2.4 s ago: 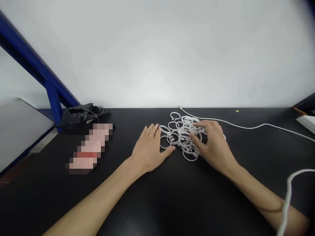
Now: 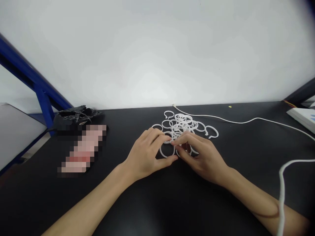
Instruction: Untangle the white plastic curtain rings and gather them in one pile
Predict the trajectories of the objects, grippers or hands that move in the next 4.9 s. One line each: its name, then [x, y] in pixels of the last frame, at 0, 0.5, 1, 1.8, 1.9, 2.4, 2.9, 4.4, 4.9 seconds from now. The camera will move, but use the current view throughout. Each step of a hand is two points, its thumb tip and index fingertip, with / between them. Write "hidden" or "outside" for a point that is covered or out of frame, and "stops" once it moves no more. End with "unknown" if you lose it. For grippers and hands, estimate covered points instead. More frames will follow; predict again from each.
white plastic curtain ring: [167, 149] [153, 131] [147, 130] [136, 128] stops
white plastic curtain ring: [157, 128] [157, 128] [157, 128] [167, 148] [166, 149] [153, 131] hidden [133, 133] [133, 133]
white plastic curtain ring: hidden [166, 138] [166, 138] [166, 138] [166, 138] [166, 138] [166, 138] [168, 148] [156, 133]
left hand: [176, 154]/[171, 142] [155, 133]/[154, 124] [153, 133]/[155, 133] [174, 154]/[174, 136] [174, 155]/[174, 138] [158, 134]/[158, 124] [152, 132]/[151, 120] [175, 152]/[172, 136] [160, 136]/[158, 122]
right hand: [179, 148]/[174, 147] [178, 142]/[175, 132] [178, 142]/[174, 136] [177, 147]/[171, 144] [177, 148]/[172, 147] [177, 143]/[174, 130] [176, 144]/[176, 134] [178, 146]/[175, 145] [177, 144]/[174, 131]

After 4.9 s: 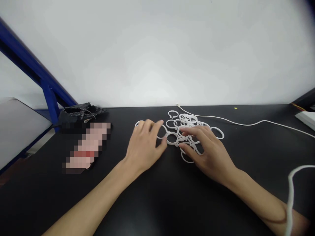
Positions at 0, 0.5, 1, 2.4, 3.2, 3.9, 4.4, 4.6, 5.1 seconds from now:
white plastic curtain ring: [161, 132] [151, 128] [141, 125] hidden hidden hidden hidden hidden hidden
white plastic curtain ring: [172, 138] [172, 138] [173, 139] [147, 127] [145, 128] [144, 128] [144, 128] [144, 128] hidden
white plastic curtain ring: hidden hidden hidden hidden hidden [181, 145] [181, 150] [181, 150] [145, 127]
left hand: [164, 136]/[162, 121] [160, 135]/[161, 121] [174, 148]/[177, 132] [152, 130]/[153, 119] [165, 139]/[167, 130] [185, 156]/[182, 135] [188, 160]/[181, 142] [185, 156]/[182, 142] [148, 130]/[148, 119]
right hand: [182, 144]/[180, 131] [181, 143]/[180, 134] [183, 143]/[179, 140] [188, 136]/[187, 131] [187, 137]/[189, 127] [184, 146]/[185, 145] [187, 141]/[184, 145] [186, 140]/[185, 144] [180, 146]/[183, 137]

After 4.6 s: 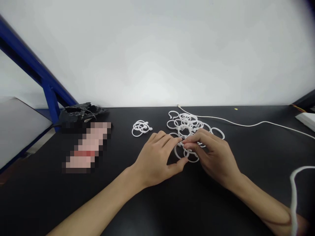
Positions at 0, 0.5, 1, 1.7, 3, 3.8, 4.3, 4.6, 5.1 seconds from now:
white plastic curtain ring: [181, 151] [145, 127] hidden hidden hidden hidden hidden hidden hidden
white plastic curtain ring: [174, 138] [174, 138] [176, 137] [176, 138] [144, 128] hidden hidden hidden hidden
white plastic curtain ring: hidden hidden hidden hidden [177, 137] [172, 147] [171, 147] [171, 147] [152, 132]
left hand: [185, 157]/[182, 142] [148, 130]/[148, 119] [171, 148]/[176, 139] [178, 150]/[176, 131] [143, 131]/[143, 118] [178, 156]/[178, 132] [176, 152]/[176, 137] [177, 153]/[177, 138] [154, 135]/[155, 123]
right hand: [187, 140]/[186, 144] [180, 146]/[183, 137] [185, 140]/[185, 138] [187, 141]/[180, 138] [194, 141]/[193, 140] [184, 148]/[172, 147] [181, 151]/[175, 143] [183, 149]/[179, 148] [185, 145]/[185, 134]

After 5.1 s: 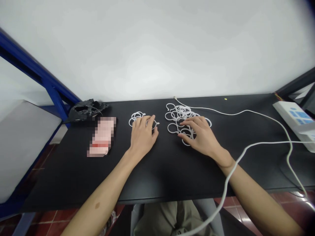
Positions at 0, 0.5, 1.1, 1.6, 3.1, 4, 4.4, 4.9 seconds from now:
white plastic curtain ring: [172, 128] [171, 129] [169, 134] [169, 136] hidden hidden hidden hidden
left hand: [155, 127]/[156, 116] [160, 130]/[161, 119] [171, 139]/[171, 127] [172, 140]/[172, 129] [170, 141]/[169, 138] [172, 139]/[172, 140] [167, 135]/[166, 135] [154, 129]/[157, 123]
right hand: [179, 134]/[180, 125] [178, 134]/[178, 132] [178, 136]/[175, 132] [178, 137]/[174, 136] [179, 133]/[176, 131] [180, 133]/[177, 131] [180, 132]/[178, 124] [179, 133]/[183, 123]

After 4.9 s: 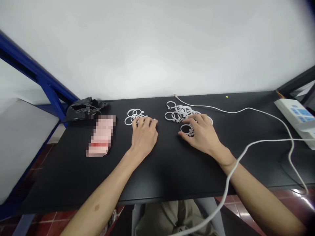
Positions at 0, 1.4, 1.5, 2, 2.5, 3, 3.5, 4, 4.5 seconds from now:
white plastic curtain ring: [186, 130] [174, 132] [174, 132] [152, 118] hidden hidden hidden hidden hidden
white plastic curtain ring: hidden hidden hidden hidden [194, 125] [195, 126] [194, 126] [191, 128] [177, 136]
left hand: [154, 128]/[158, 122] [171, 138]/[172, 137] [172, 139]/[173, 138] [156, 123]/[155, 124] [152, 121]/[151, 120] [162, 128]/[163, 129] [164, 130]/[165, 131] [178, 137]/[173, 125] [179, 140]/[176, 131]
right hand: [180, 131]/[184, 122] [182, 132]/[178, 130] [182, 132]/[178, 131] [193, 120]/[192, 122] [189, 127]/[190, 122] [190, 123]/[193, 122] [188, 125]/[189, 125] [188, 126]/[187, 126] [179, 136]/[177, 133]

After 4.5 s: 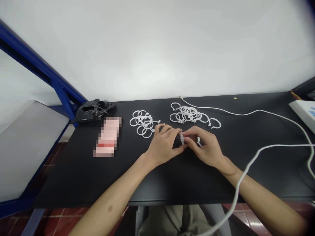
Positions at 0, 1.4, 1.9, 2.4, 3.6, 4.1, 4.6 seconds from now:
white plastic curtain ring: [182, 138] [155, 122] hidden hidden hidden hidden hidden
white plastic curtain ring: hidden hidden [184, 122] [181, 131] [181, 131] [181, 131] [180, 135]
left hand: [185, 143]/[182, 133] [157, 127]/[160, 115] [170, 132]/[174, 126] [172, 133]/[176, 128] [163, 126]/[163, 114] [170, 132]/[173, 120] [179, 140]/[179, 130]
right hand: [184, 139]/[183, 136] [187, 127]/[187, 125] [190, 126]/[190, 122] [194, 125]/[191, 121] [181, 135]/[185, 124] [181, 137]/[186, 127] [184, 136]/[184, 133]

